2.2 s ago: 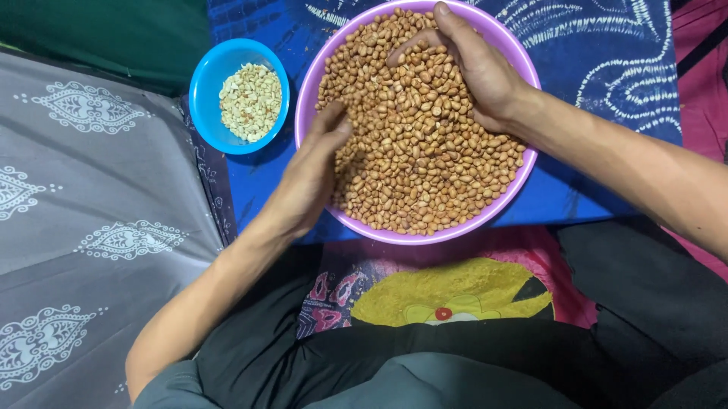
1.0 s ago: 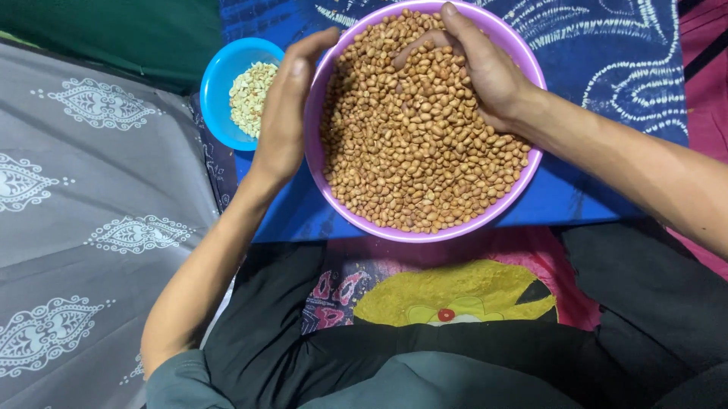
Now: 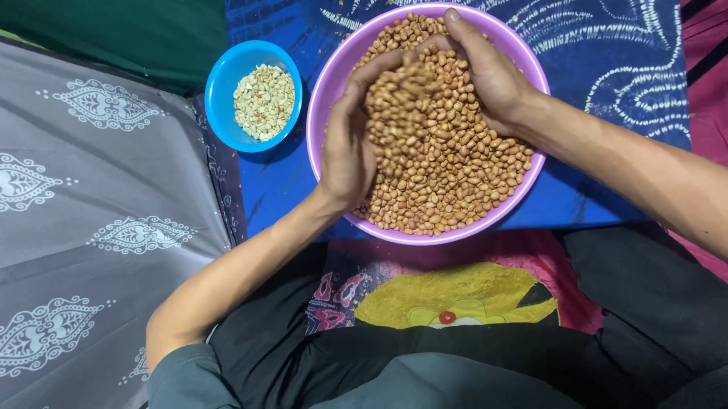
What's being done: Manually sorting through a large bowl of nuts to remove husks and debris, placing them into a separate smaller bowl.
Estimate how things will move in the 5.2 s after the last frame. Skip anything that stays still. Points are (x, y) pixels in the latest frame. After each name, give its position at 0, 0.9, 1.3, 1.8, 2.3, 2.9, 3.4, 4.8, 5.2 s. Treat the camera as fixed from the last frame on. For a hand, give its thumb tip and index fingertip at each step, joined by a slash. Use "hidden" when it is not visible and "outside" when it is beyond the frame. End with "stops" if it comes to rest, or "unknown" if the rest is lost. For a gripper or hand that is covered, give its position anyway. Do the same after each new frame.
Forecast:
pile of brown peanuts: (435, 131) (425, 131) (429, 129) (431, 130) (441, 130) (426, 133) (423, 128) (419, 130) (389, 135)
left hand: (356, 87)/(398, 60) (356, 77)/(372, 41) (335, 85)/(383, 78) (368, 93)/(416, 63) (401, 179)/(428, 119) (415, 173)/(432, 106) (362, 131)/(338, 77) (328, 115)/(341, 82) (311, 116)/(344, 82)
right hand: (456, 17)/(411, 63) (456, 10)/(401, 69) (457, 10)/(403, 65) (460, 13)/(412, 62) (466, 17)/(423, 37) (452, 13)/(414, 59) (451, 9)/(400, 69) (433, 33)/(396, 72) (382, 13)/(351, 78)

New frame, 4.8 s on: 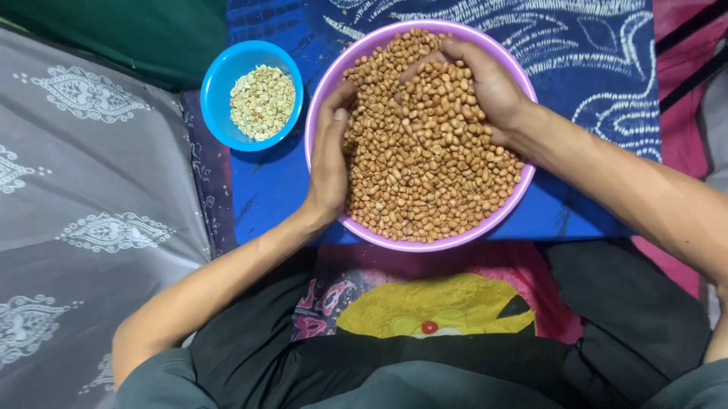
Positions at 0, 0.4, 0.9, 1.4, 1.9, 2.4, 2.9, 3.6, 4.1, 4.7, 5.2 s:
pile of brown peanuts: (428, 139) (406, 141) (396, 145) (417, 141) (387, 150) (410, 143) (421, 145) (418, 143) (414, 147) (406, 144) (414, 149)
left hand: (342, 118)/(352, 86) (326, 118)/(355, 87) (322, 120)/(356, 90) (326, 119)/(356, 88) (323, 124)/(353, 91) (404, 167)/(372, 97) (386, 163)/(374, 100) (389, 149)/(374, 98) (341, 122)/(369, 99) (347, 150)/(383, 138) (329, 140)/(376, 145)
right hand: (447, 47)/(409, 81) (414, 22)/(370, 83) (457, 64)/(435, 89) (449, 77)/(432, 106) (417, 80)/(392, 145) (481, 49)/(458, 68) (422, 93)/(421, 88) (418, 144)/(402, 99) (431, 94)/(423, 108) (411, 171)/(407, 158) (375, 78)/(365, 68)

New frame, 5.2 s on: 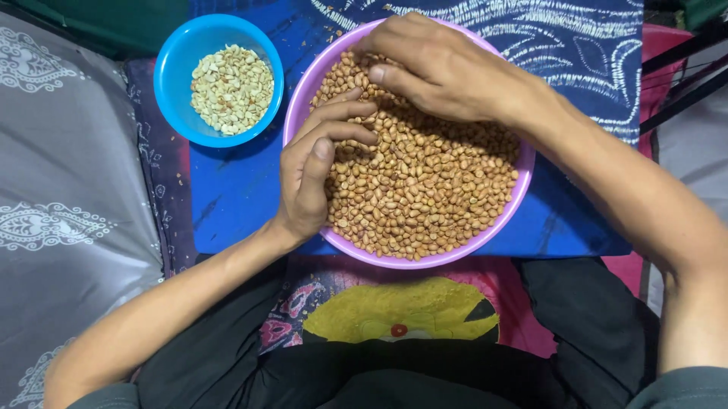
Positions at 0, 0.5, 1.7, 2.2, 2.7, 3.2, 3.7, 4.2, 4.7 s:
pile of brown peanuts: (412, 153) (408, 151) (411, 152) (425, 148) (413, 149) (412, 146) (403, 144) (439, 150) (398, 147)
left hand: (326, 142)/(374, 147) (320, 138)/(363, 127) (342, 130)/(356, 96) (343, 134)/(364, 96) (337, 138)/(362, 100) (372, 144)/(377, 97) (367, 137)/(375, 96) (356, 133)/(362, 92) (350, 132)/(364, 95)
right hand: (377, 68)/(362, 54) (403, 82)/(412, 122) (405, 67)/(392, 95) (415, 75)/(381, 102) (526, 222)/(502, 211) (449, 158)/(424, 151) (463, 121)/(443, 96) (428, 100)/(381, 103) (423, 107)/(408, 110)

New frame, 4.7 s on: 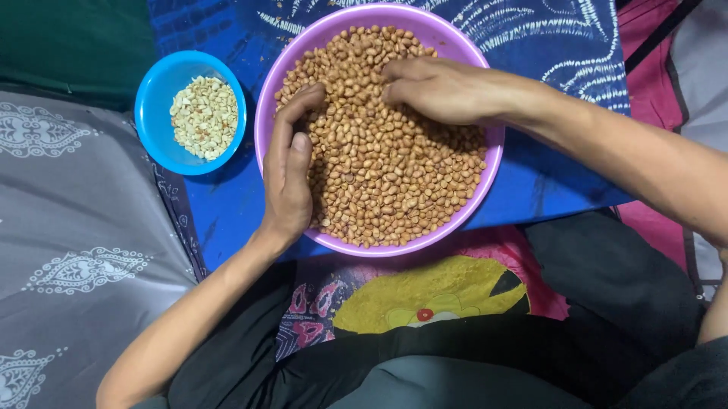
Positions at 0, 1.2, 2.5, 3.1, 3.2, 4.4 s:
left hand: (302, 139)/(320, 98) (296, 138)/(319, 96) (289, 139)/(315, 98) (289, 135)/(314, 95) stops
right hand: (392, 92)/(386, 97) (397, 39)/(385, 37) (464, 247)/(477, 239) (444, 139)/(429, 127) (468, 145)/(451, 131) (493, 140)/(478, 135)

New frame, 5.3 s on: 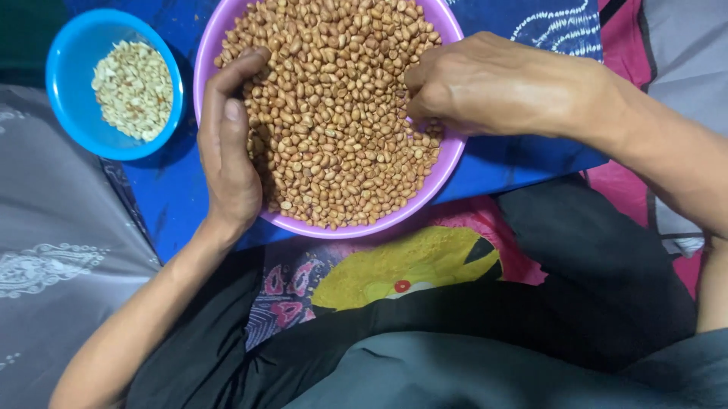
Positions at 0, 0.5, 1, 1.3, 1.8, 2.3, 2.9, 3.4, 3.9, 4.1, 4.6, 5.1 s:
pile of brown peanuts: (336, 109) (328, 120) (332, 120) (332, 120) (332, 120) (332, 120) (362, 107) (350, 104) (353, 107) (351, 108) (359, 108) (351, 110)
small pale peanut fragment: hidden hidden (451, 53) (242, 39) hidden hidden hidden hidden hidden hidden hidden hidden
left hand: (231, 108)/(261, 64) (243, 117)/(253, 71) (247, 120)/(263, 76) (294, 117)/(292, 91) (298, 114)/(296, 110) (320, 121)/(309, 77) (302, 108)/(308, 72) (285, 101)/(299, 63) (282, 108)/(301, 73) (280, 105)/(299, 72) (268, 105)/(296, 69) (263, 113)/(295, 73)
right hand: (449, 121)/(443, 117) (431, 126)/(421, 121) (461, 53)/(468, 43) (261, 34)/(247, 27) (167, 80)/(161, 81) (396, 9)/outside (420, 33)/(397, 11) (368, 160)/(339, 93) (429, 71)/(414, 56) (382, 76)/(385, 97) (364, 65)/(337, 62) (451, 167)/(444, 174)

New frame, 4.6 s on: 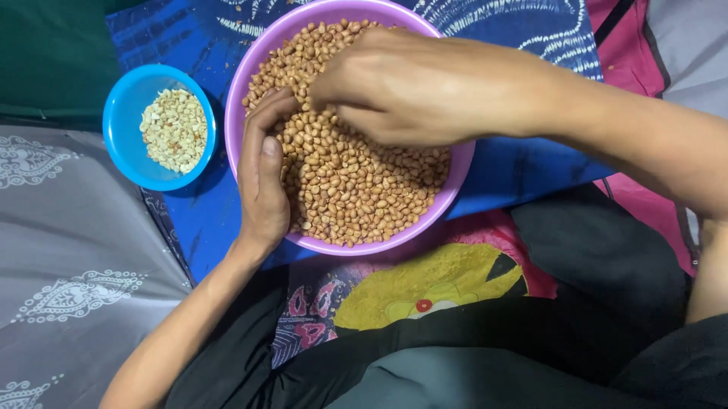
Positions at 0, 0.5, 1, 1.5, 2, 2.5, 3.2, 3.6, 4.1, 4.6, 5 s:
left hand: (269, 141)/(296, 106) (265, 148)/(295, 111) (272, 147)/(296, 107) (272, 153)/(297, 114) (270, 151)/(295, 113) (267, 147)/(293, 112) (268, 147)/(294, 116) (267, 151)/(292, 115) (366, 188)/(348, 110) (324, 132)/(317, 113) (333, 156)/(324, 131)
right hand: (352, 104)/(329, 101) (443, 189)/(437, 196) (403, 126)/(360, 143) (419, 223)/(403, 231) (411, 136)/(353, 144) (409, 246)/(362, 245) (395, 153)/(344, 156) (430, 114)/(378, 126) (393, 174)/(353, 119) (384, 129)/(356, 108) (379, 135)/(360, 118)

